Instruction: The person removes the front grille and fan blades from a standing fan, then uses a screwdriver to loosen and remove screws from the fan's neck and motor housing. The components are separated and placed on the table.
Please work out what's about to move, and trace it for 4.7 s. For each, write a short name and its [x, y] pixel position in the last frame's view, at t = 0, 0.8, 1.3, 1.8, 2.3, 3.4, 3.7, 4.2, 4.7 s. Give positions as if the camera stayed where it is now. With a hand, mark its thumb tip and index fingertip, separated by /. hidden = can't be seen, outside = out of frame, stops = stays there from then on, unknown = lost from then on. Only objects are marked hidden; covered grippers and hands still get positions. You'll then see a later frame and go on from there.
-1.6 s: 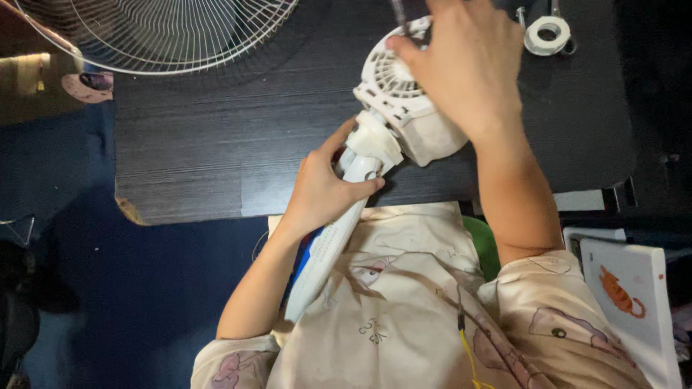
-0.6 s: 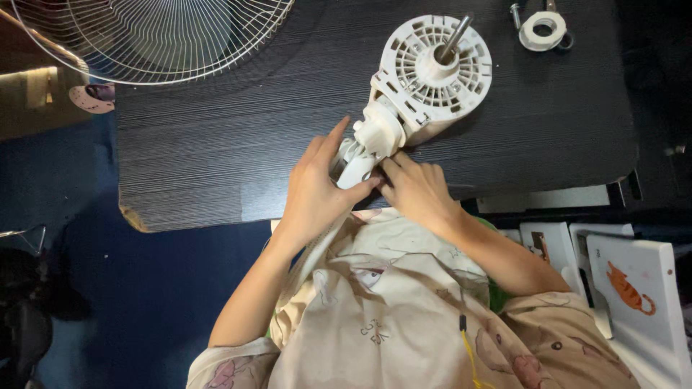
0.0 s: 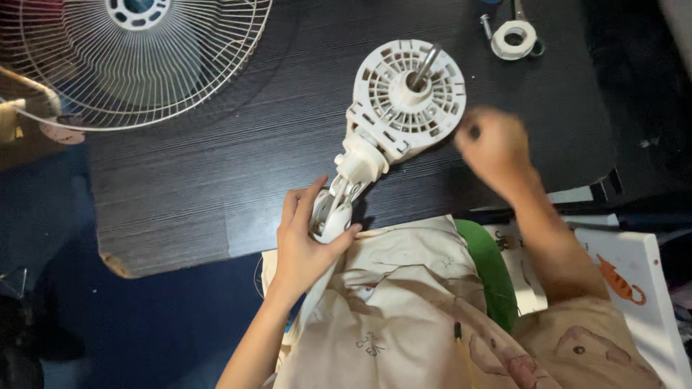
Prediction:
white fan neck column: [321, 265] [314, 275] [304, 242] [345, 189] [348, 200] [345, 206] [356, 208] [347, 213] [351, 205]
white fan motor housing: [403, 108] [403, 108] [392, 22] [374, 19] stops
black-handled screwdriver: [474, 132] [451, 189] [456, 169] [461, 145] hidden [395, 104] [408, 123] [439, 166] [421, 171]
metal torsion spring: hidden hidden hidden hidden hidden [380, 90] [464, 62] [463, 49] [463, 49]
left hand: [357, 228]/[323, 175] [328, 302]/[278, 272] [317, 271]/[283, 232] [338, 219]/[346, 193] [365, 224]/[348, 202] [360, 227]/[329, 194] [373, 227]/[340, 193] [363, 181]/[330, 146] [376, 179]/[325, 147]
right hand: [458, 130]/[460, 126] [421, 177]/[462, 133] [372, 92]/[389, 33] [424, 117]/[422, 121] [478, 158]/[467, 176] [379, 103]/[381, 107] [465, 72]/[471, 78] [567, 187]/[507, 200] [551, 198]/[485, 208]

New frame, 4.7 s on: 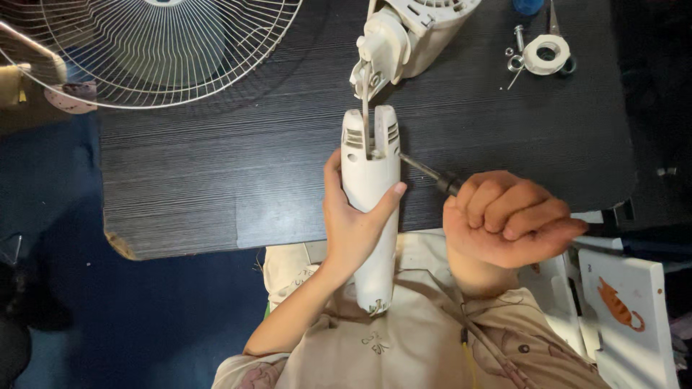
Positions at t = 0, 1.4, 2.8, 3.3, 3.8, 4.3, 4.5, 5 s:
black-handled screwdriver: [449, 185] [417, 191] [428, 178] [435, 187] [427, 181] [432, 188] [433, 185] [436, 182]
left hand: [401, 187]/[350, 148] [398, 194]/[359, 157] stops
right hand: [584, 229]/[512, 230] [415, 240]/[436, 194] [455, 205]/[452, 202] [440, 225]/[463, 206] [455, 212]/[456, 214] [457, 202]/[460, 209] [463, 208]/[462, 211] [459, 205]/[462, 203]

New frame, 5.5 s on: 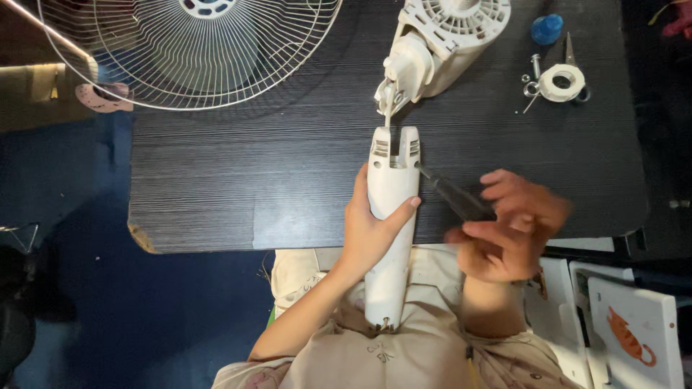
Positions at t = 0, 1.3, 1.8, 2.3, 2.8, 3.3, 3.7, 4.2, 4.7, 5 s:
black-handled screwdriver: [455, 197] [433, 199] [407, 190] [419, 201] [416, 197] [413, 203] [415, 198] [414, 204] [416, 208] [418, 208]
left hand: [416, 199]/[381, 159] [418, 200]/[385, 159] [417, 203]/[379, 156] [422, 212]/[381, 158] [416, 208]/[382, 160] stops
right hand: [460, 215]/[471, 217] [459, 209]/[479, 211] [413, 220]/[425, 222] [439, 252]/[459, 217] [443, 257]/[439, 229] [414, 246]/[426, 232] [421, 244]/[431, 242] [433, 249]/[437, 239] [398, 249]/[421, 245] [410, 246]/[432, 245]

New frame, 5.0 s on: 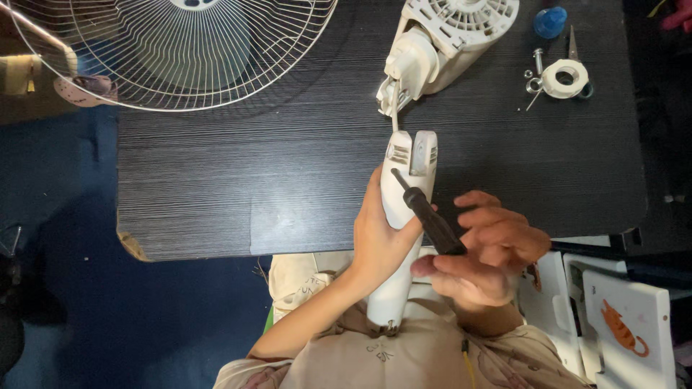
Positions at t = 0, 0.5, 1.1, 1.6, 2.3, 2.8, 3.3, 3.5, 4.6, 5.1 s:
white fan neck column: [399, 229] [400, 229] [401, 229] [397, 224] [362, 165] stops
black-handled screwdriver: [429, 218] [432, 219] [432, 218] [506, 248] [448, 236] [422, 239] [421, 230] [440, 241] [416, 221] [431, 233]
left hand: [427, 211]/[391, 162] [432, 208]/[390, 159] [431, 208]/[389, 159] [424, 200]/[385, 156] [371, 112]/[338, 91] [375, 113]/[337, 92] [374, 114]/[334, 89] [373, 114]/[335, 91] [356, 160]/[375, 145] [354, 160]/[383, 161]
right hand: [421, 258]/[444, 258] [421, 258]/[453, 253] [428, 261]/[447, 260] [537, 273]/[580, 265] [474, 249]/[493, 238] [405, 250]/[443, 250] [437, 264]/[434, 252] [435, 260]/[445, 238] [465, 261]/[455, 258] [455, 256]/[467, 226]

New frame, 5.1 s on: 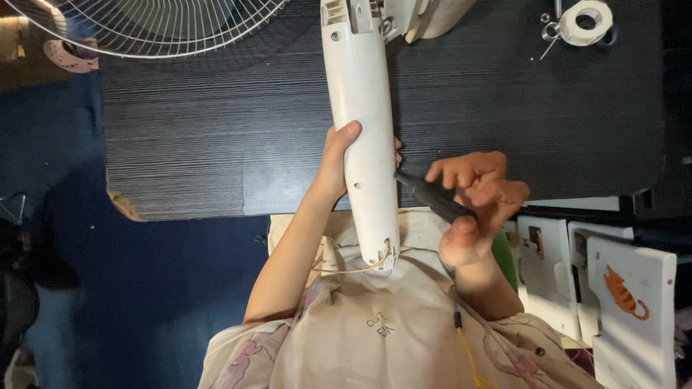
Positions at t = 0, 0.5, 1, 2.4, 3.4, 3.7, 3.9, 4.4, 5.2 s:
black-handled screwdriver: [435, 199] [426, 193] [433, 189] [435, 198] [395, 220] [391, 203] [382, 207] [387, 212] [393, 219]
right hand: [460, 223]/[475, 192] [445, 231]/[440, 218] [461, 217]/[462, 202] [450, 222]/[458, 216] [397, 259]/[419, 250] [426, 248]/[426, 242] [434, 272]/[414, 255] [411, 256]/[401, 248] [411, 272]/[418, 258]

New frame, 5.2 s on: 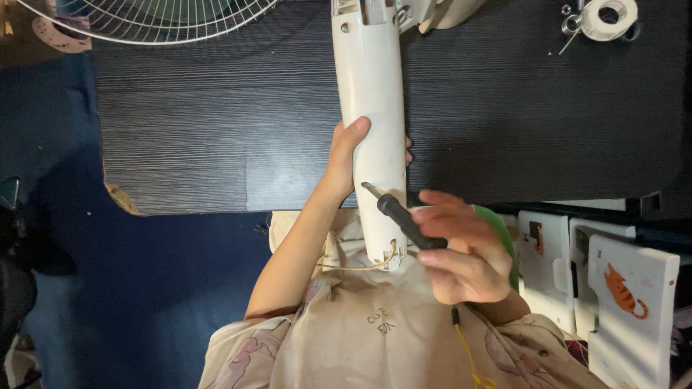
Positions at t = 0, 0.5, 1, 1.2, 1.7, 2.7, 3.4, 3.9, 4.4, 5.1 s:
white fan neck column: [374, 128] [373, 127] [374, 127] [374, 126] [374, 126] [371, 128] [387, 115] [330, 106] [349, 112] [333, 139]
black-handled screwdriver: [404, 220] [411, 220] [398, 219] [401, 224] [393, 238] [455, 107] [452, 90] stops
left hand: [362, 117]/[396, 117] [363, 117]/[397, 115] [363, 113]/[398, 115] [364, 115]/[398, 116] [364, 116]/[396, 116] [361, 118]/[392, 116] [417, 115]/[361, 59] [317, 73]/[331, 68] [335, 95]/[337, 81] [301, 95]/[339, 102]
right hand: [417, 271]/[425, 257] [410, 262]/[423, 257] [417, 252]/[420, 252] [405, 267]/[417, 265] [385, 253]/[395, 244] [467, 120]/[494, 113] [398, 121]/[362, 110] [480, 116]/[486, 97] [539, 118]/[541, 112] [308, 139]/[304, 126]

